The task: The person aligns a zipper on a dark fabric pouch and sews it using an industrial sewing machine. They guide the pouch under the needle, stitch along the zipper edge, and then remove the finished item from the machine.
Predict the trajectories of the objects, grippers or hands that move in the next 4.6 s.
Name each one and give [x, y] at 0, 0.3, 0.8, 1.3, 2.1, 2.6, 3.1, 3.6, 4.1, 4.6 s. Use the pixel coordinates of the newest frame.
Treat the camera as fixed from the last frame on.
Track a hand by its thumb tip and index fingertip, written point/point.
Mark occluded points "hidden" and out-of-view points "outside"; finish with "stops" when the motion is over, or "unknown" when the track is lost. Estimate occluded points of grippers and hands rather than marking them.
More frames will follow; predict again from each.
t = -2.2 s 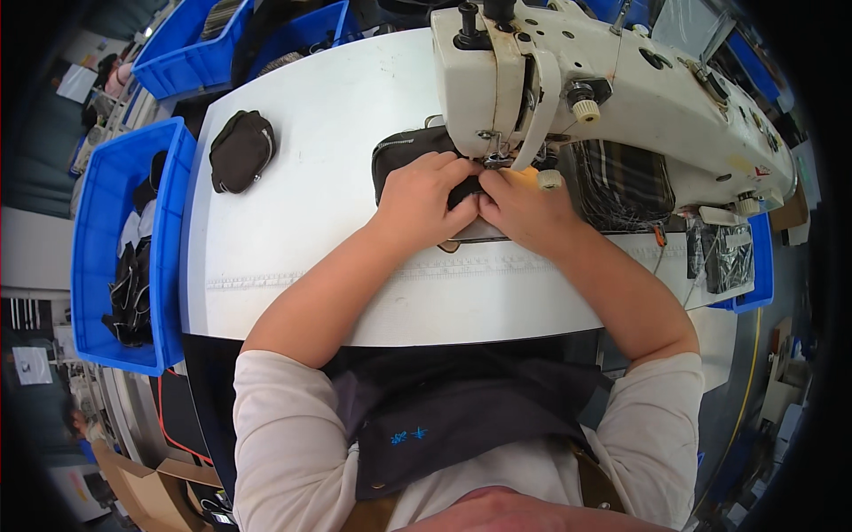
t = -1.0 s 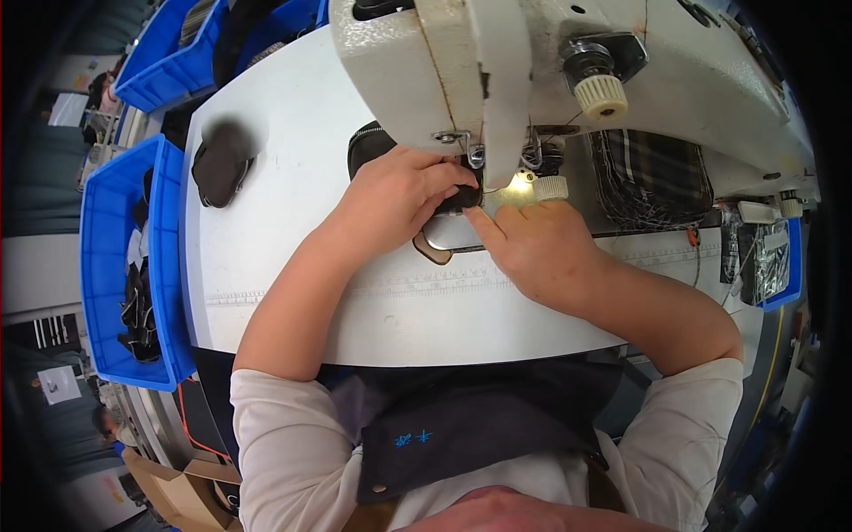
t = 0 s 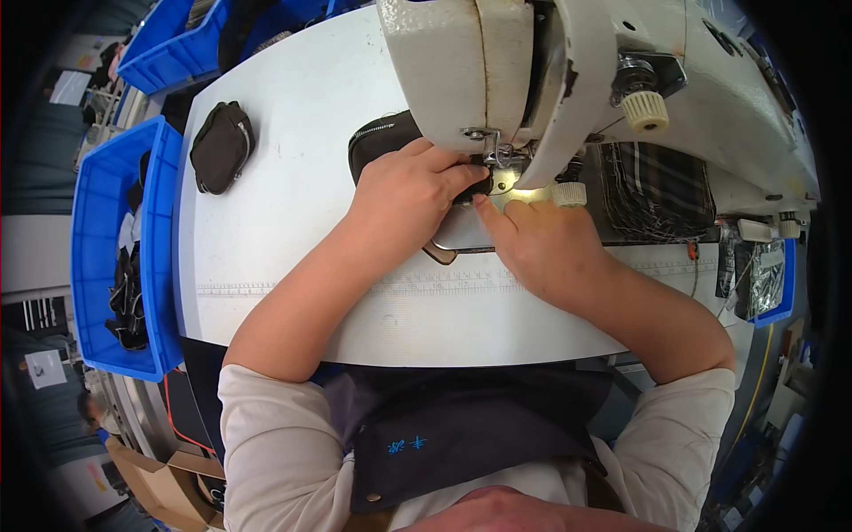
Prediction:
dark fabric zipper pouch: [418, 157] [418, 153] [418, 149] [406, 149] [411, 173] [410, 171] [411, 167] [411, 165] [411, 156] [411, 154]
left hand: [449, 191]/[473, 173] [461, 183]/[471, 169] [465, 180]/[472, 169] [464, 176]/[467, 163] [450, 207]/[455, 185] [452, 206]/[468, 184] [450, 201]/[463, 184] [454, 204]/[473, 186] [454, 211]/[473, 193] [452, 197]/[467, 181]
right hand: [510, 236]/[486, 203] [512, 236]/[486, 198] [509, 224]/[484, 200] [511, 218]/[490, 185] [510, 226]/[481, 193] [511, 227]/[491, 201] [505, 225]/[489, 204] [502, 226]/[487, 205] [512, 212]/[503, 191] [515, 214]/[500, 188]

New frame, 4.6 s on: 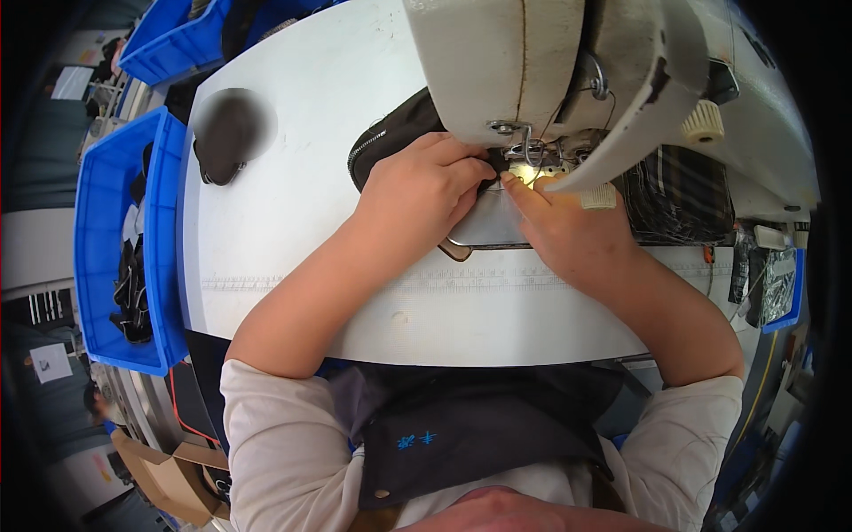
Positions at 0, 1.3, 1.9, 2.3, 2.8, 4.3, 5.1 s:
dark fabric zipper pouch: [423, 144] [423, 164] [440, 181] [444, 198] [450, 203] [446, 202] [448, 187]
left hand: [466, 190]/[482, 174] [468, 211]/[480, 173] [480, 230]/[492, 193] [483, 204]/[494, 175] [482, 192]/[488, 168] [458, 241]/[486, 212] [472, 218]/[493, 187]
right hand: [531, 208]/[516, 181] [523, 223]/[501, 196] [529, 236]/[514, 208] [531, 244]/[515, 210] [534, 236]/[519, 210] [517, 287]/[505, 252] [518, 270]/[510, 241]

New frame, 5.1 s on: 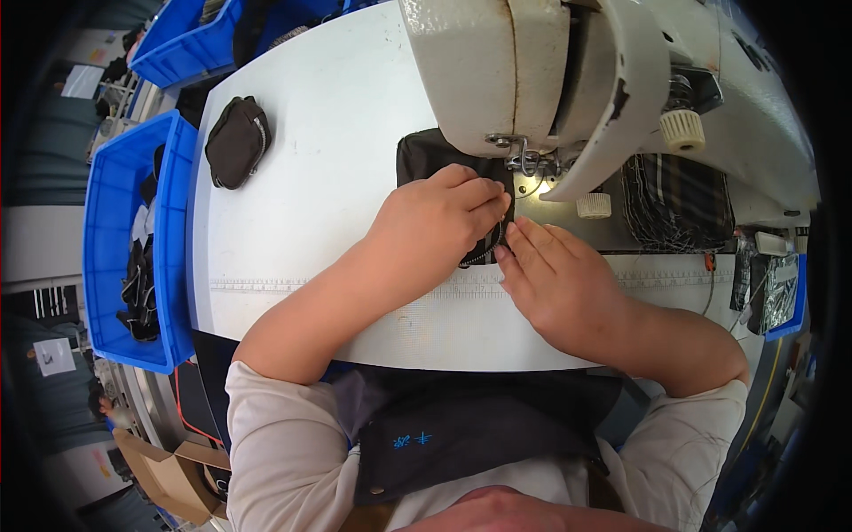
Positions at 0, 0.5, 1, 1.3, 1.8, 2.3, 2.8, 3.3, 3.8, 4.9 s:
dark fabric zipper pouch: [454, 196] [455, 179] [456, 179] [454, 171] [451, 183] [451, 179] [452, 177] [452, 165] [454, 162] [445, 150]
left hand: [477, 227]/[497, 196] [486, 223]/[499, 186] [487, 219]/[500, 186] [484, 213]/[505, 182] [475, 226]/[503, 188] [481, 207]/[500, 185] [480, 204]/[500, 184] [463, 185]/[496, 169] [483, 204]/[498, 190] [482, 208]/[500, 179]
right hand: [521, 278]/[513, 249] [524, 260]/[520, 235] [524, 262]/[514, 232] [525, 255]/[512, 226] [519, 261]/[509, 233] [518, 265]/[503, 236] [518, 264]/[504, 233] [519, 264]/[504, 235] [514, 259]/[504, 236] [520, 257]/[502, 223]

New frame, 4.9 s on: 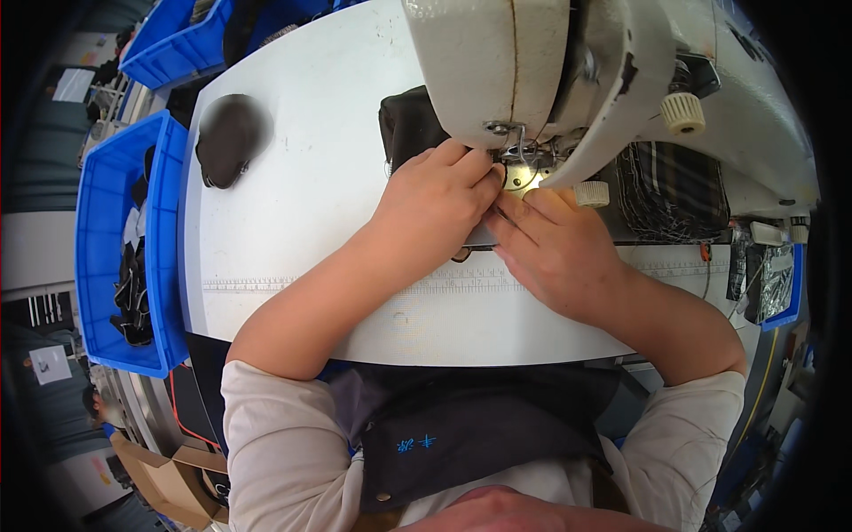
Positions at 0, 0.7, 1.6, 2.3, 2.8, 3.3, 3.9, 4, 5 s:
dark fabric zipper pouch: [437, 144] [434, 144] [422, 143] [422, 141] [423, 141] [421, 150] [419, 149] [419, 150] [422, 173]

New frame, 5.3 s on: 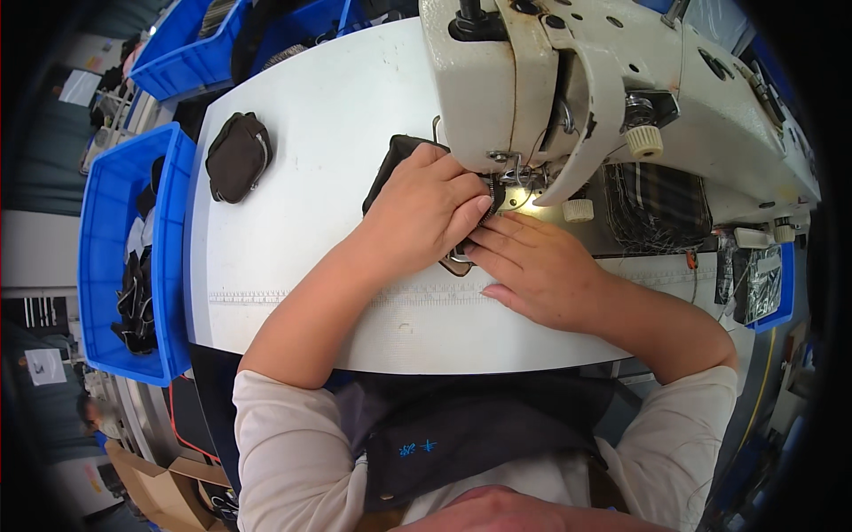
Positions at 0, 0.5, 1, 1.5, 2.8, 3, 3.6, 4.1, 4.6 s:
dark fabric zipper pouch: [426, 194] [426, 197] [431, 210] [438, 210] [436, 215] [437, 215] [442, 210] [441, 207] [438, 202]
left hand: [480, 204]/[477, 198] [458, 245]/[464, 222] [466, 233]/[476, 210] [468, 229]/[489, 206] [465, 249]/[486, 237] [471, 250]/[484, 238] [484, 249]/[493, 235] [486, 240]/[490, 230] [486, 230]/[489, 221]
right hand: [491, 293]/[473, 249] [490, 293]/[477, 254] [479, 290]/[469, 251] [483, 297]/[472, 258] [499, 301]/[496, 263] [502, 302]/[497, 263] [517, 283]/[506, 256] [522, 271]/[512, 249] [522, 263]/[509, 236]

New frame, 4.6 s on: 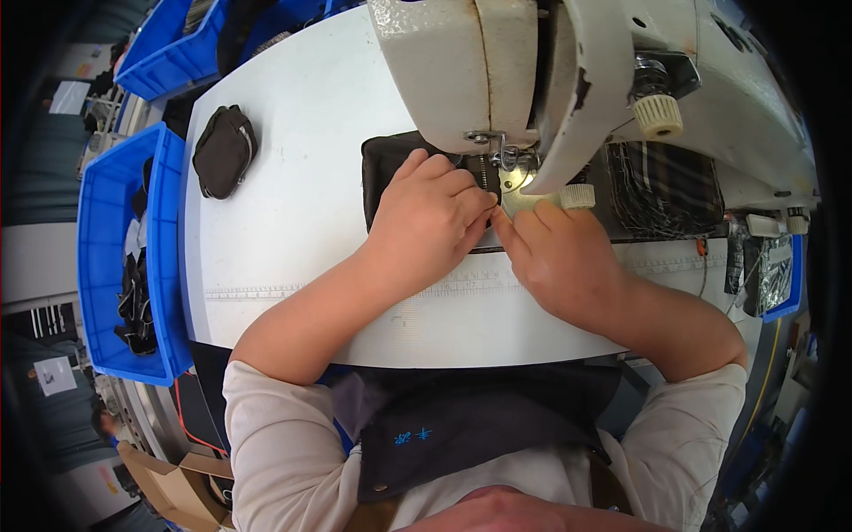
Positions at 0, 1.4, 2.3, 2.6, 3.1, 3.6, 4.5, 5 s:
left hand: [481, 215]/[483, 205] [472, 216]/[483, 203] [480, 202]/[486, 182] [475, 206]/[482, 187] [476, 196]/[479, 183] [476, 187]/[483, 171] [474, 186]/[475, 167] [472, 216]/[492, 200]
right hand: [520, 249]/[505, 221] [520, 248]/[499, 216] [526, 224]/[508, 195] [523, 230]/[506, 203] [521, 229]/[506, 204] [523, 216]/[503, 187] [520, 224]/[514, 212] [516, 223]/[508, 213]

